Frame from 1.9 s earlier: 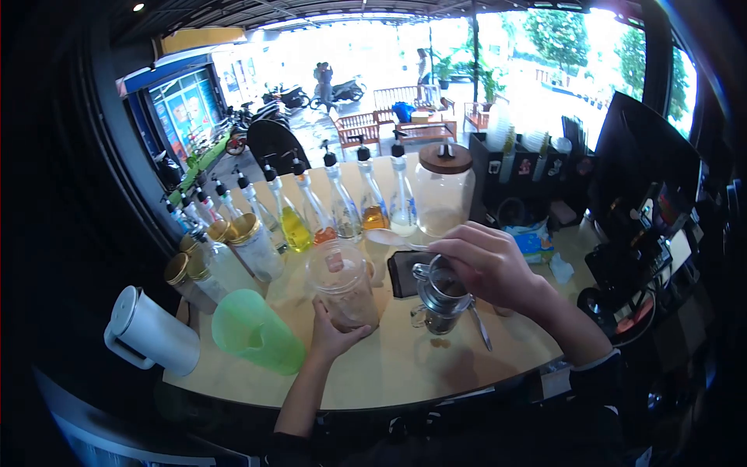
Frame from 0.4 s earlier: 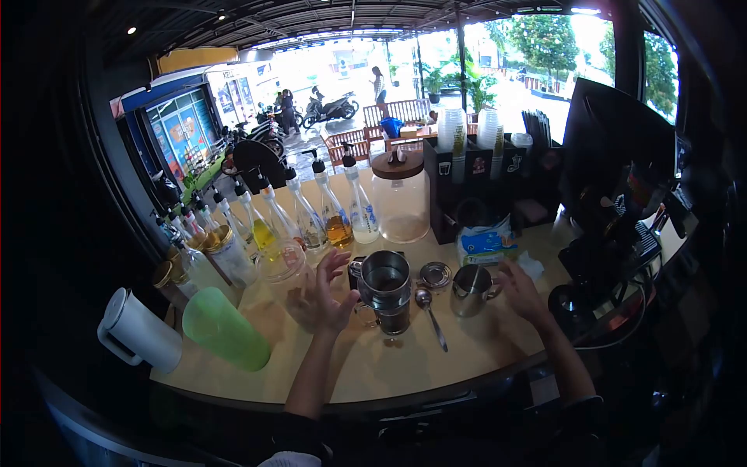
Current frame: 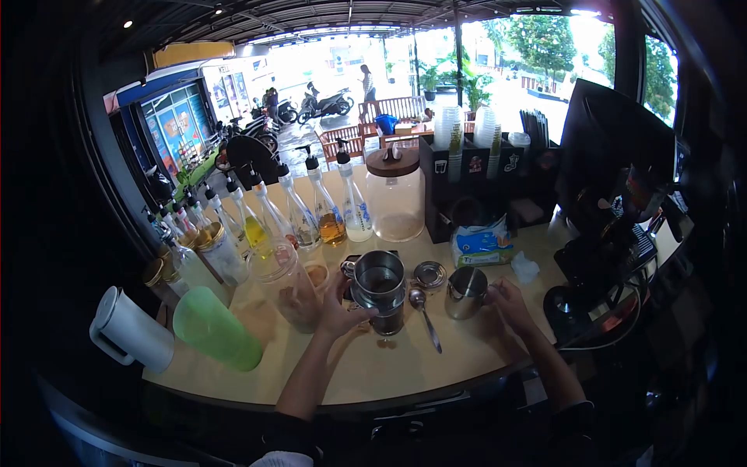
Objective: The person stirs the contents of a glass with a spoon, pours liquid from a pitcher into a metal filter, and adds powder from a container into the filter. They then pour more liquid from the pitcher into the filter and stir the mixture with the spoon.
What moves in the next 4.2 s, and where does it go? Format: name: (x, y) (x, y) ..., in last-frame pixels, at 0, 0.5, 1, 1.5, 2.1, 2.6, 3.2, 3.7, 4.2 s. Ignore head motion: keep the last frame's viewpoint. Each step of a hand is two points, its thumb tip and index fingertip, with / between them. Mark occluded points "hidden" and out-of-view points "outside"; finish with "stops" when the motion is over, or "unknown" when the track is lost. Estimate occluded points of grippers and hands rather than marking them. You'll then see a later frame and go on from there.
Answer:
small steel pitcher: (466, 293) (463, 290) (452, 256) (412, 241) (404, 241) (402, 240) (401, 237) (403, 230) (410, 226)
left hand: (376, 307)/(355, 263) (381, 310)/(362, 271) stops
right hand: (490, 286)/(488, 289) (487, 278)/(486, 284) (478, 234)/(480, 240) (424, 212)/(437, 218) (412, 216)/(429, 216) (411, 216)/(427, 214) (412, 212)/(431, 208) (413, 205)/(431, 203) (422, 200)/(442, 199)

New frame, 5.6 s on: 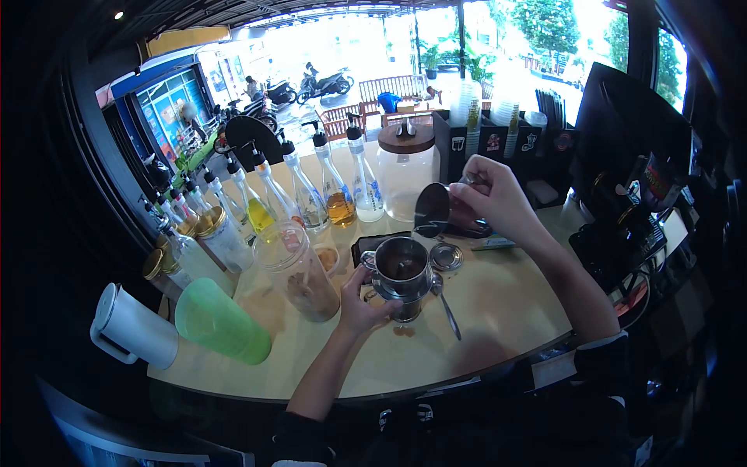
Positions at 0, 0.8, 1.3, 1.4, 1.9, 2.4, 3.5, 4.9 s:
small steel pitcher: (448, 211) (500, 264) (501, 255) stops
long metal spoon: (446, 306) (446, 306) (446, 306) (446, 308) (478, 263) (423, 249) (415, 259) (422, 265)
right hand: (453, 185)/(474, 187) (520, 247)/(524, 253) (460, 312)/(446, 305) (456, 317)/(446, 313) (483, 265)/(477, 266) (429, 257)/(422, 251) (425, 275)/(422, 262) (427, 281)/(426, 268)

